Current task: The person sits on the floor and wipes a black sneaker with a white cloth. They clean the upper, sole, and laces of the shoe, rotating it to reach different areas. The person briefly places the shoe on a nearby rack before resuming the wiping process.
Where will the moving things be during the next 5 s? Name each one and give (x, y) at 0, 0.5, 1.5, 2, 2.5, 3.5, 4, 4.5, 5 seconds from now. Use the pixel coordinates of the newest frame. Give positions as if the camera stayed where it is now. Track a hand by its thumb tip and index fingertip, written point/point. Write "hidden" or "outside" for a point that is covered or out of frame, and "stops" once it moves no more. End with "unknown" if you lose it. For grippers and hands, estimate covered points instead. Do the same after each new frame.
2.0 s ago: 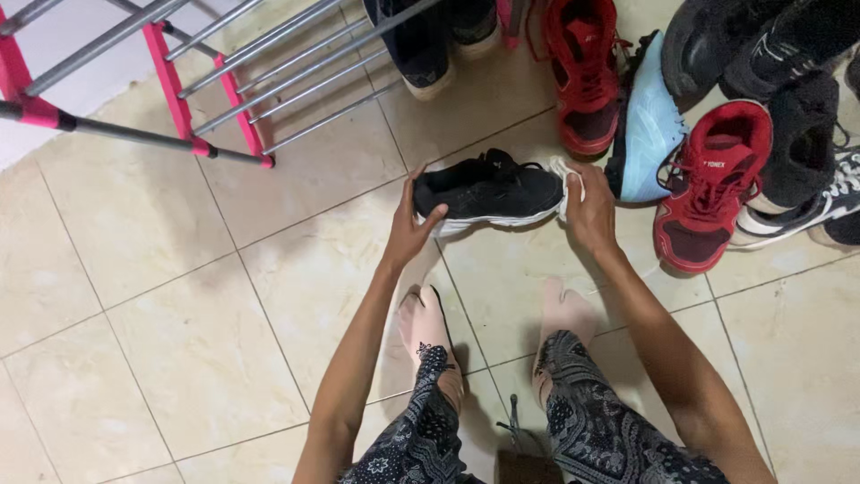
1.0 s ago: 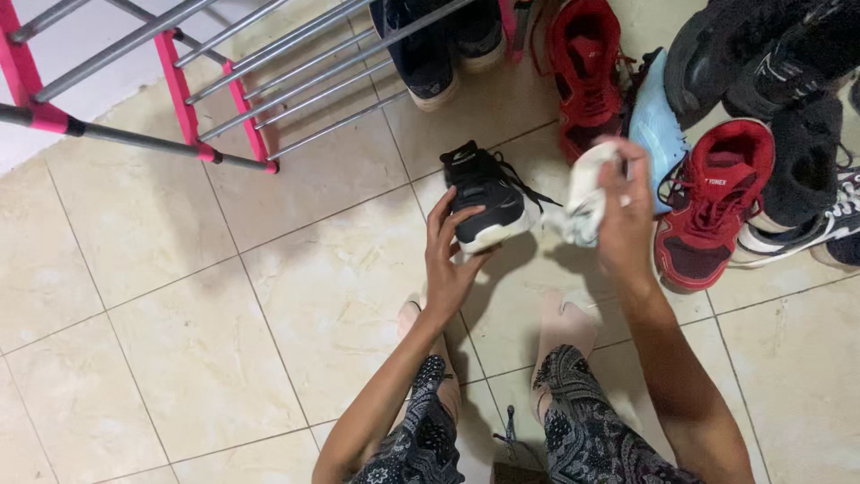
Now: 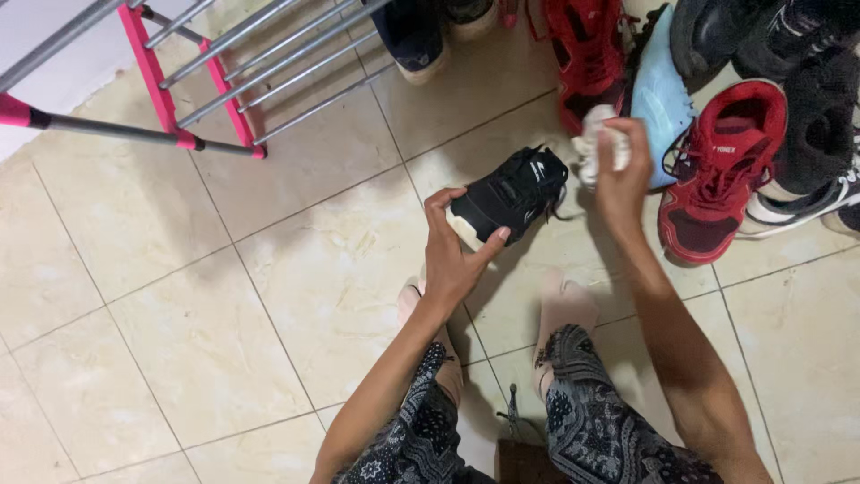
black sneaker with white sole: (507, 199) (500, 192) (483, 200) (503, 229) (510, 198) (506, 217) (513, 214) (512, 213) (517, 222)
white cloth: (598, 145) (587, 150) (550, 161) (497, 214) (571, 164) (512, 214) (521, 210) (555, 157) (578, 180)
left hand: (505, 233)/(458, 192) (506, 233)/(450, 188) (485, 240)/(435, 197) (485, 263)/(468, 202) (470, 252)/(484, 196) (486, 269)/(475, 217) (487, 267)/(472, 221) (492, 270)/(471, 227) (527, 195)/(505, 161)
right hand: (592, 139)/(593, 126) (582, 161)/(576, 148) (561, 176)/(550, 166) (529, 211)/(509, 199) (579, 168)/(577, 141) (521, 216)/(514, 209) (502, 225)/(494, 220) (550, 180)/(541, 174) (567, 201)/(573, 154)

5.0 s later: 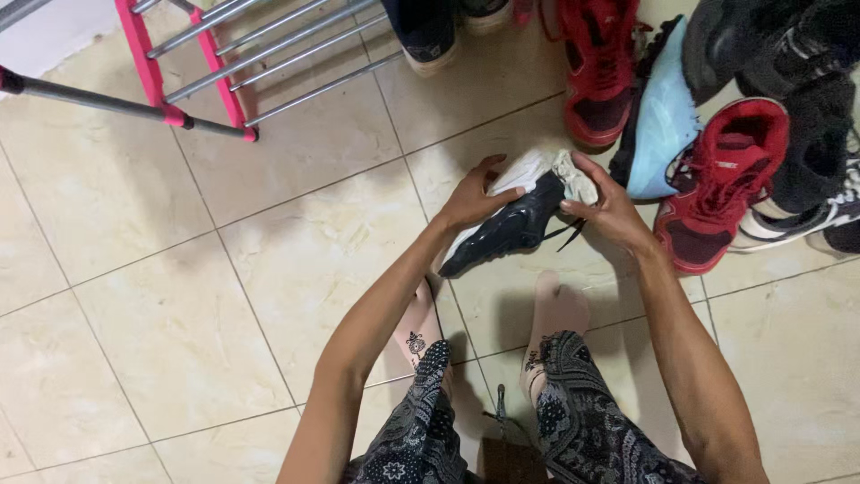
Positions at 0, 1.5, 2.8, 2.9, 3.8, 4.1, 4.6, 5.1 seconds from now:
black sneaker with white sole: (511, 219) (512, 222) (510, 245) (514, 245) (488, 249) (491, 241) (488, 251) (480, 217)
white cloth: (575, 180) (552, 214) (540, 221) (553, 204) (524, 221) (554, 192) (552, 206) (577, 195)
left hand: (523, 192)/(502, 156) (526, 258)/(498, 183) (518, 263)/(505, 204) (518, 267)/(505, 213) (483, 258)/(473, 213) (477, 258)/(465, 211) (481, 262)/(462, 219) (482, 242)/(434, 171)
right hand: (563, 201)/(572, 154) (531, 233)/(521, 218) (521, 220)/(525, 214) (527, 210)/(530, 203) (497, 225)/(503, 219) (532, 192)/(536, 182) (525, 198)/(530, 194) (585, 175)/(584, 167)

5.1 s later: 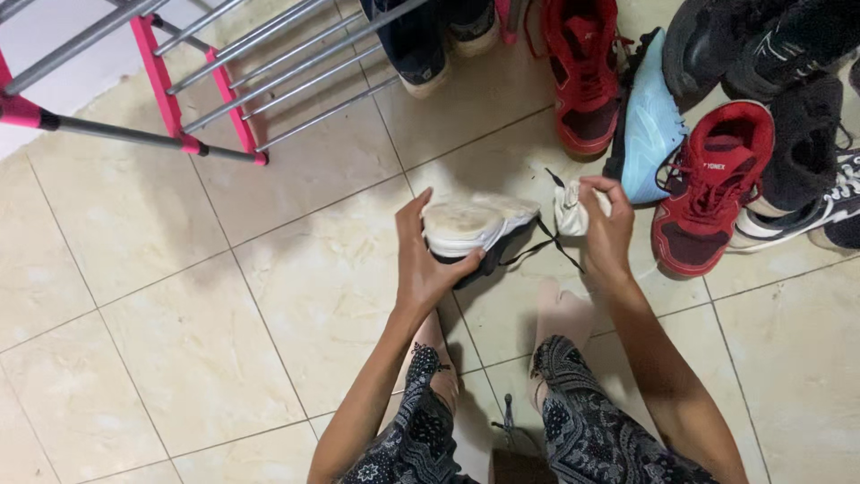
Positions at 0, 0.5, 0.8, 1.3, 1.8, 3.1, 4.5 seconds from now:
black sneaker with white sole: (478, 231) (490, 236) (497, 245) (500, 245) (501, 242) (504, 233) (514, 204)
white cloth: (574, 208) (542, 221) (518, 233) (520, 235) (528, 224) (555, 221) (559, 224)
left hand: (482, 255)/(433, 190) (484, 281)/(463, 197) (495, 287)/(487, 207) (500, 280)/(493, 202) (498, 276)/(496, 205) (508, 289)/(514, 218) (530, 256)/(492, 199)
right hand: (580, 188)/(579, 181) (528, 213)/(525, 203) (506, 240)/(512, 233) (518, 230)/(522, 222) (521, 218)/(527, 212) (550, 238)/(551, 220) (552, 229)/(557, 216)

